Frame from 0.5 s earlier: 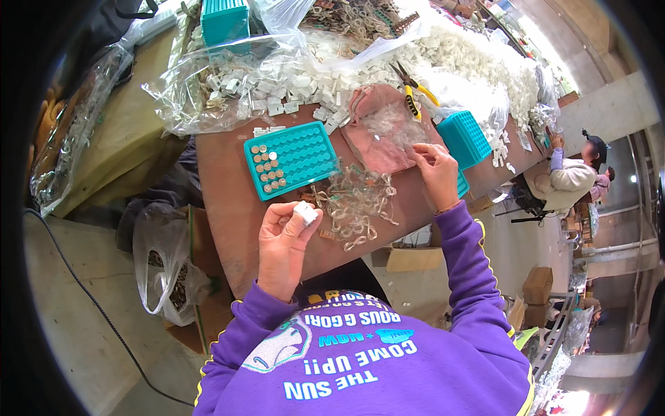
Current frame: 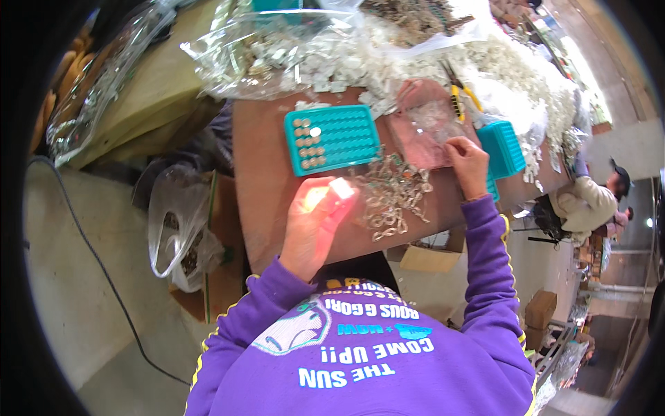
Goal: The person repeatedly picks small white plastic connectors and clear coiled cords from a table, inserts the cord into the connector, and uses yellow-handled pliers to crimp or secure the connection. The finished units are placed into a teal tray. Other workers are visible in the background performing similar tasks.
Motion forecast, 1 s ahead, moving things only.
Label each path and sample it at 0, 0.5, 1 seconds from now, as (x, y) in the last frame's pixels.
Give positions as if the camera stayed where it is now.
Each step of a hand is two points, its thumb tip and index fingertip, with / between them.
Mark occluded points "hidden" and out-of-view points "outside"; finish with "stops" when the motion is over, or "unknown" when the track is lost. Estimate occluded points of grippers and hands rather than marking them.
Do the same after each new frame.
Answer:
small white plastic connector: (341, 189) (350, 196) (355, 201)
small clear plastic tab: (443, 144) (405, 171) (367, 199)
left hand: (330, 194)/(332, 182) (338, 196)/(342, 186) (341, 196)/(352, 187)
right hand: (446, 145)/(448, 144) (428, 159)/(424, 159) (375, 191)/(374, 195)

